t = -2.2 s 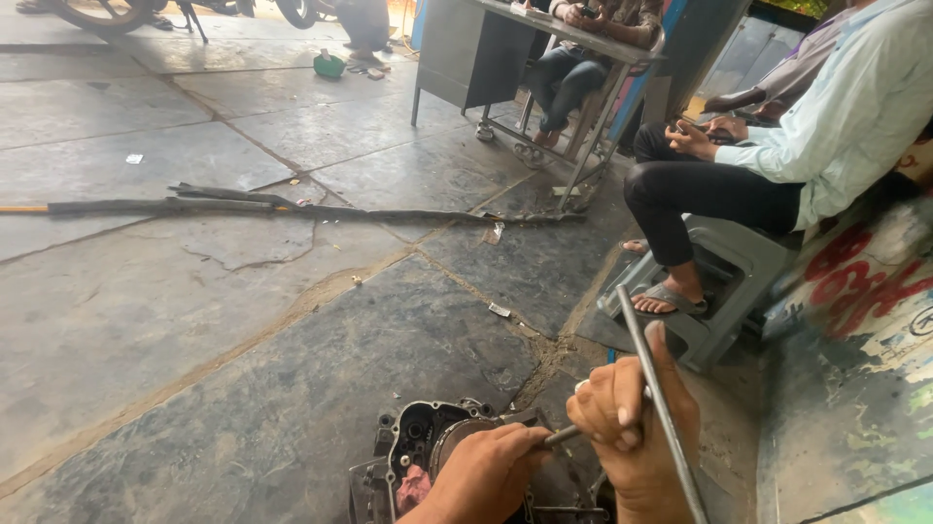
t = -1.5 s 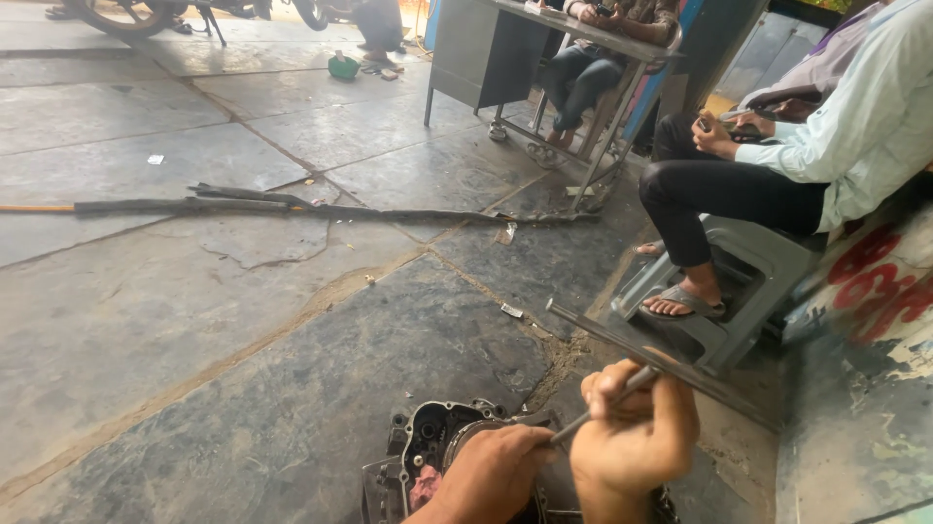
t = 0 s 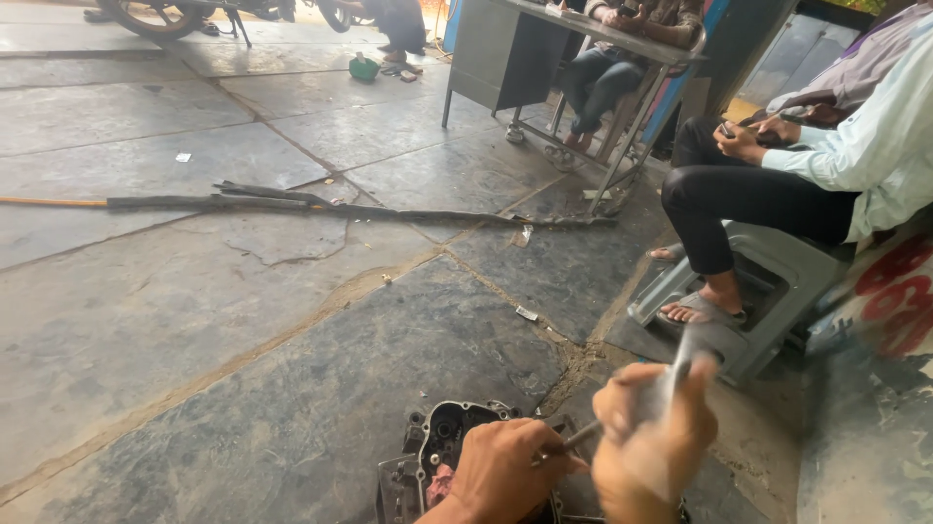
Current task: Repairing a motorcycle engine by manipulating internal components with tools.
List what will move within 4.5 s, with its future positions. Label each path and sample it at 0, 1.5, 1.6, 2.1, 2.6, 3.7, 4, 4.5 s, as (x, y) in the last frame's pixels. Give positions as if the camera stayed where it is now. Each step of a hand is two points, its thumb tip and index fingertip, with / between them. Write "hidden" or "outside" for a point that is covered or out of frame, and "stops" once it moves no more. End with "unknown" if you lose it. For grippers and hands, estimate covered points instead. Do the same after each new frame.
metal T-handle socket wrench: (659, 399) (647, 383) (652, 384) (660, 389) (599, 430) (620, 399) (608, 375) (621, 385)
left hand: (575, 461)/(565, 448) (559, 447)/(553, 437) (561, 450)/(555, 432) (561, 452)/(577, 426) (561, 439)/(563, 432) (540, 450)/(564, 426) (536, 444)/(549, 428) (536, 440)/(531, 438)
right hand: (698, 370)/(632, 389) (636, 382)/(629, 374) (628, 381)/(625, 379) (665, 372)/(633, 371) (648, 368)/(645, 390) (687, 399)/(643, 376) (693, 378)/(644, 342) (683, 323)/(635, 367)

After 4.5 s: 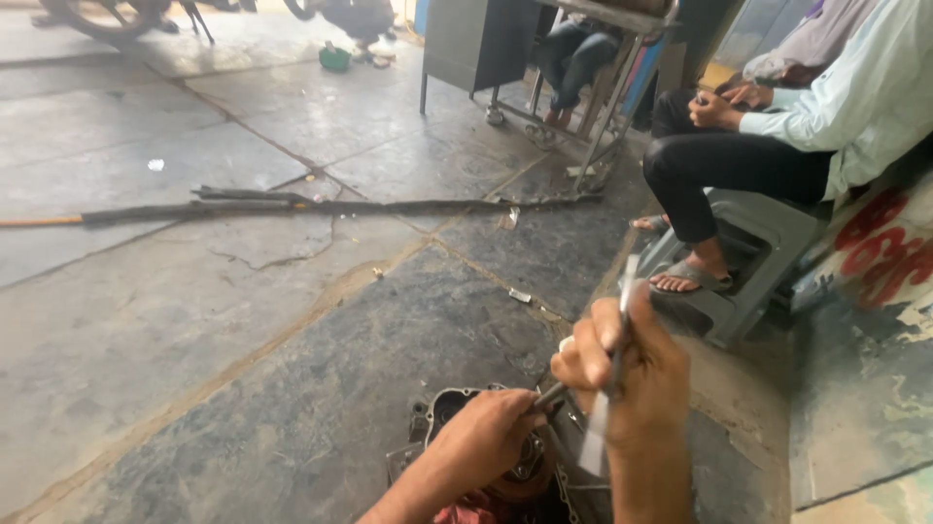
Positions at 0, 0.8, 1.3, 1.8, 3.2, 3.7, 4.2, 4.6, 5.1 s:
metal T-handle socket wrench: (614, 357) (605, 362) (588, 330) (601, 308) (631, 337) (627, 334) (628, 323) (624, 341) (605, 338)
left hand: (537, 418)/(532, 416) (542, 419)/(535, 416) (538, 415)/(533, 414) (528, 412)/(543, 400) stops
right hand: (669, 291)/(626, 336) (652, 293)/(590, 320) (644, 318)/(602, 316) (667, 326)/(604, 298) (642, 287)/(604, 329) (634, 283)/(599, 326) (626, 281)/(590, 336) (660, 318)/(613, 336) (646, 329)/(612, 333)

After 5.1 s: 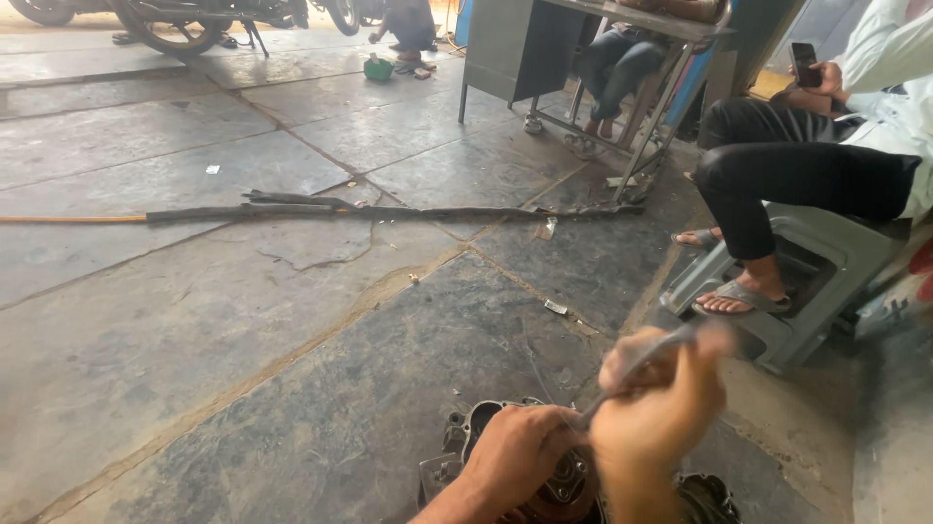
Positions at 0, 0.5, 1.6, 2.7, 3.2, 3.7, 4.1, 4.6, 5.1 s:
metal T-handle socket wrench: (649, 360) (645, 357) (643, 368) (641, 361) (642, 373) (638, 363) (630, 383) (622, 379) (685, 391)
left hand: (576, 437)/(577, 427) (582, 438)/(582, 425) (592, 461)/(583, 427) (567, 452)/(571, 430) (577, 449)/(567, 426) (589, 454)/(576, 432) (584, 474)/(583, 448) (581, 473)/(586, 455) (583, 463)/(587, 449)
right hand: (697, 355)/(658, 356) (699, 361)/(651, 364) (631, 324)/(609, 384) (667, 361)/(628, 358) (633, 374)/(636, 368) (643, 361)/(626, 349) (625, 411)/(621, 377) (611, 403)/(622, 376) (825, 471)/(709, 398)

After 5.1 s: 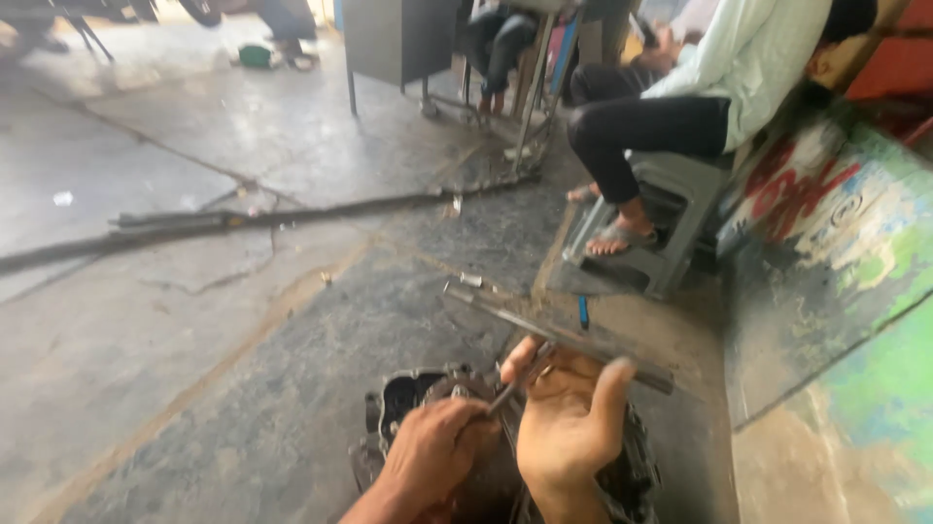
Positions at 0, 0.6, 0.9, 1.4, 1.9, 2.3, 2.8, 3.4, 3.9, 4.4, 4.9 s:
metal T-handle socket wrench: (548, 344) (554, 405) (538, 348) (504, 368) (494, 354) (482, 377) (479, 360) (492, 355) (492, 334) (490, 352) (507, 367)
left hand: (486, 429)/(488, 417) (487, 451)/(501, 417) (487, 445)/(488, 419) (495, 445)/(498, 416) (485, 435)/(488, 400) (471, 438)/(477, 416) (458, 414)/(464, 389) (467, 411)/(467, 395) (457, 409)/(462, 394) (467, 422)/(472, 402) (460, 421)/(467, 410)
right hand: (630, 381)/(548, 344) (560, 340)/(511, 375) (548, 364)/(514, 361) (504, 386)/(502, 365) (484, 388)/(491, 363) (467, 410)/(474, 383) (457, 385)/(462, 369) (533, 344)/(502, 341) (500, 316)/(466, 335) (492, 303)/(464, 366) (524, 324)/(495, 348)

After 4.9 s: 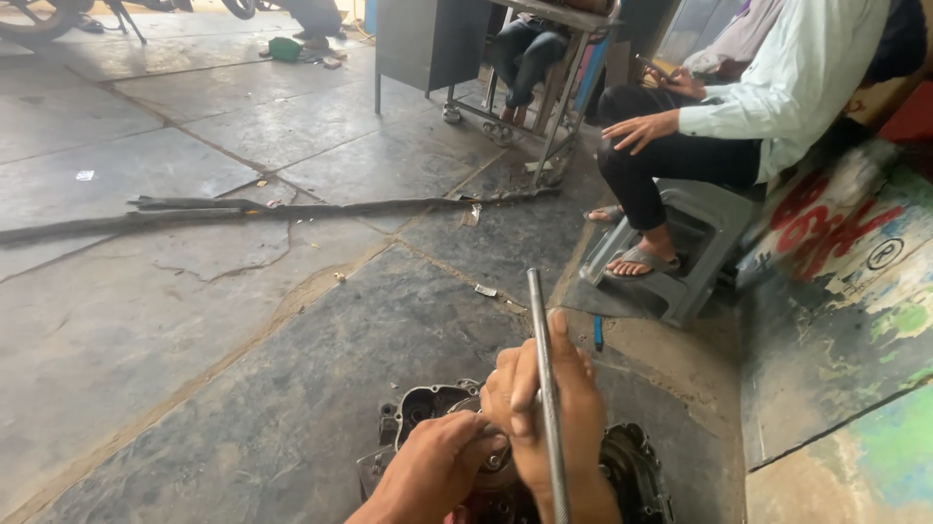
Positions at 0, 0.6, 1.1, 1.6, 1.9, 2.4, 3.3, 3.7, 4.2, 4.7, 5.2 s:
metal T-handle socket wrench: (548, 393) (521, 399) (514, 380) (525, 379) (560, 397) (551, 390) (536, 393) (542, 400) (538, 401) (524, 364) (513, 379)
left hand: (489, 443)/(496, 432) (486, 444)/(489, 432) (484, 450)/(489, 432) (484, 445)/(483, 434) (484, 453)/(491, 431) (483, 447)/(487, 430) (483, 448)/(499, 420) (492, 454)/(504, 427) (483, 447)/(496, 423) (485, 430)/(481, 420) (489, 434)/(498, 394)
right hand: (580, 354)/(543, 375) (588, 393)/(533, 378) (518, 421)/(519, 365) (534, 423)/(530, 369) (595, 364)/(553, 377) (574, 391)/(539, 386) (564, 353)/(523, 388) (527, 342)/(508, 410) (539, 343)/(513, 393) (498, 377)/(523, 369) (511, 370)/(524, 373)

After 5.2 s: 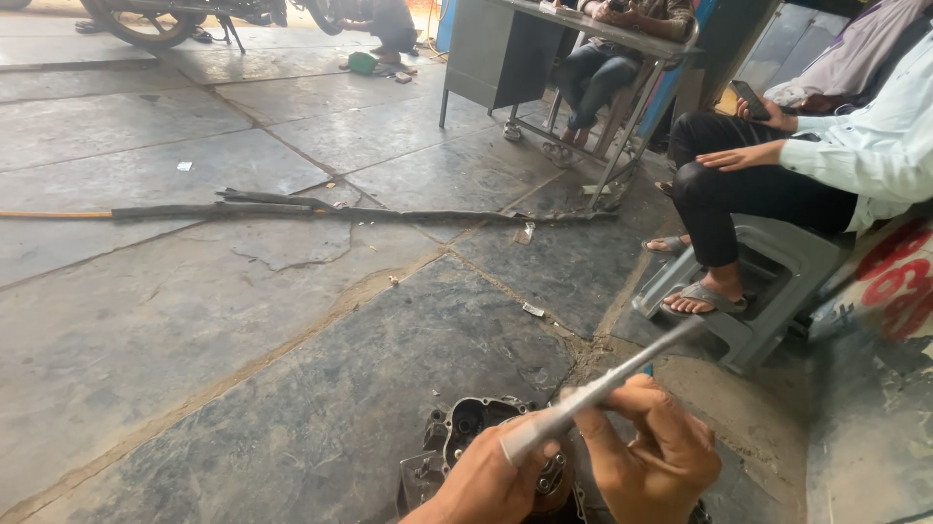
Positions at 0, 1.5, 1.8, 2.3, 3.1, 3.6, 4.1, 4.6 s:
metal T-handle socket wrench: (586, 400) (616, 425) (630, 411) (625, 406) (692, 395) (680, 401) (641, 416) (639, 422)
left hand: (554, 452)/(566, 412) (574, 446)/(543, 439) (591, 452)/(585, 416) (570, 451)/(546, 436) (557, 457)/(568, 436) (512, 473)/(516, 456) (508, 479)/(521, 450) (511, 481)/(522, 447)
right hand: (588, 391)/(602, 396) (575, 438)/(572, 409) (588, 431)/(591, 408) (570, 433)/(581, 400) (651, 422)/(661, 386) (641, 432)/(645, 396) (612, 443)/(611, 406) (602, 446)/(599, 420)

